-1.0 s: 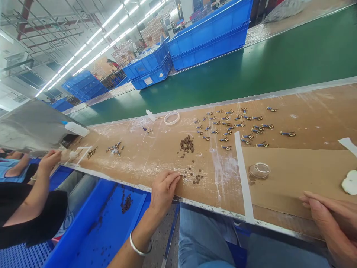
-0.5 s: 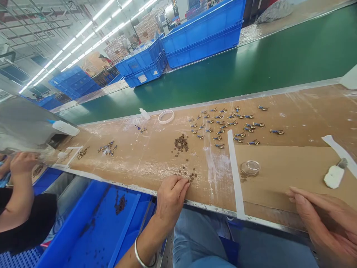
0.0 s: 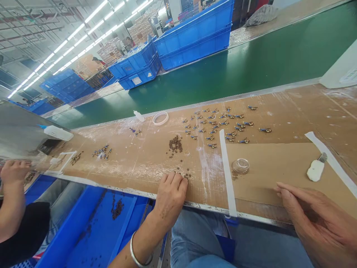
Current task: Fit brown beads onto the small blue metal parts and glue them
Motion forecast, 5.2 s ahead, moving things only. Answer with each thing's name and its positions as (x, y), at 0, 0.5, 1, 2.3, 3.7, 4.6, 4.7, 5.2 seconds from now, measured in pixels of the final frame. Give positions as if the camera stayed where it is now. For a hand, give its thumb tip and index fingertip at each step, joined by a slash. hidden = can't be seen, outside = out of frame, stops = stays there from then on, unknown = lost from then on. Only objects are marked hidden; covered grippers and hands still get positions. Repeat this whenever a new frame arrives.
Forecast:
left hand: (186, 181)/(186, 186) (182, 175)/(184, 177) (183, 175)/(185, 177) (186, 177)/(188, 180) (195, 179)/(197, 185) (192, 184)/(198, 181) (192, 184)/(197, 181) (183, 182)/(187, 180)

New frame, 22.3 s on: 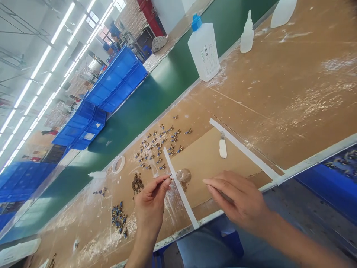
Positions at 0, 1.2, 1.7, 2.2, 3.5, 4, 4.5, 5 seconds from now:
small blue metal part: (170, 179) (150, 210) (142, 226) (146, 223) (146, 221) (146, 222) (157, 255) (162, 264)
left hand: (170, 180)/(170, 177) (148, 216)/(147, 210) (140, 232)/(142, 227) (142, 228)/(146, 223) (145, 226)/(149, 223) (144, 226)/(148, 223) (156, 267)/(155, 257) outside

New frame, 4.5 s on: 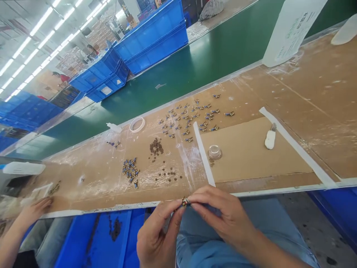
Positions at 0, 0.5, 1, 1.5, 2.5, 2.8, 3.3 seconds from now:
small blue metal part: (185, 202) (192, 209) (164, 153) (163, 117) hidden hidden hidden
batch of beaded blue metal parts: (190, 119) (190, 119) (190, 119) (190, 119) (187, 121) (189, 113) (175, 92)
left hand: (181, 211)/(183, 203) (186, 220)/(195, 214) (163, 156)/(163, 156) (170, 116)/(166, 120) (187, 146)/(181, 120) (189, 120)/(187, 103) (177, 83)/(174, 73)
right hand: (194, 205)/(186, 203) (199, 211)/(190, 211) (221, 193)/(211, 185) (249, 169)/(242, 159) (206, 133)/(197, 108) (188, 118)/(183, 106) (179, 85)/(177, 79)

